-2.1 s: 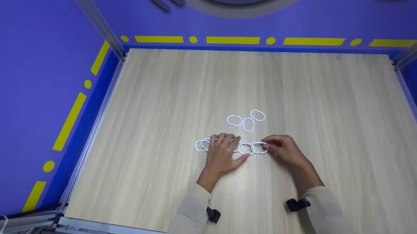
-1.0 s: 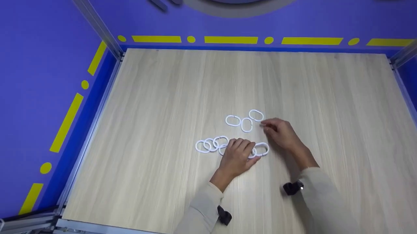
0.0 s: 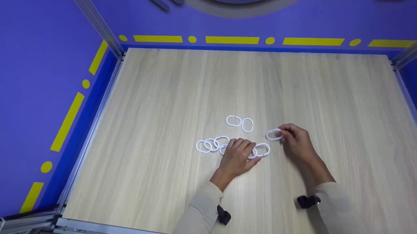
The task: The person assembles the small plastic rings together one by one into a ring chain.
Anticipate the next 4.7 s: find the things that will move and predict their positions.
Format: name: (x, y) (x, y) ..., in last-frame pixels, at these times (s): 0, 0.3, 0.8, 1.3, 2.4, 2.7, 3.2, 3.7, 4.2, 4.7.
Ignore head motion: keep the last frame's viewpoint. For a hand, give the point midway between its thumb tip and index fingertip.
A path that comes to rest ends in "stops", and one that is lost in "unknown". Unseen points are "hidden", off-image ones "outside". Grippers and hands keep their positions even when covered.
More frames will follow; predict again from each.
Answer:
white plastic ring chain: (225, 148) (225, 148) (225, 148) (224, 148) (226, 148) (240, 152) (234, 152) stops
white oval plastic ring: (275, 135) (275, 150) (272, 157) (269, 157) (266, 140) stops
white oval plastic ring: (234, 121) (234, 121) (234, 121) (234, 121) (234, 121) (234, 121) (233, 121) (230, 127) (232, 126) (251, 140)
left hand: (260, 153) (260, 154) (260, 153) (259, 153) (259, 155) (247, 143) (227, 120) (227, 125) (231, 122) (251, 134)
right hand: (281, 133) (278, 146) (275, 155) (270, 154) (272, 137) stops

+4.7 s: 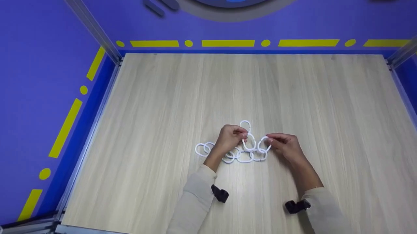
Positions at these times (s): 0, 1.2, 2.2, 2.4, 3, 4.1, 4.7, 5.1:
white oval plastic ring: (265, 144) (260, 145) (256, 144) (256, 145) (256, 146) (260, 150) stops
white oval plastic ring: (249, 142) (250, 138) (257, 135) (257, 136) (258, 137) (259, 143) (258, 143) (256, 141)
white oval plastic ring: (245, 127) (245, 127) (245, 127) (245, 127) (245, 127) (250, 131) (255, 136) (251, 129)
left hand: (248, 136) (250, 134) (254, 132) (251, 129) (243, 129) (248, 132) (252, 136) (249, 131)

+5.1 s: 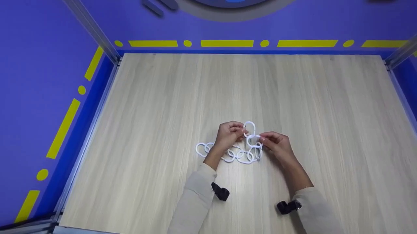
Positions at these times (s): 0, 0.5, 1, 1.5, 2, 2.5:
white plastic ring chain: (236, 155) (236, 155) (243, 154) (246, 148) (242, 128) (239, 124)
white oval plastic ring: (257, 151) (251, 149) (260, 141) (267, 138) (272, 128) (271, 124)
white oval plastic ring: (255, 141) (252, 143) (272, 135) (280, 132) (285, 127) (284, 123)
white oval plastic ring: (250, 129) (255, 134) (281, 125) (291, 124) (299, 126) (297, 124)
left hand: (248, 131) (252, 134) (213, 136) (201, 145) (187, 128) (182, 122)
right hand: (261, 139) (261, 131) (287, 124) (298, 125) (307, 127) (306, 126)

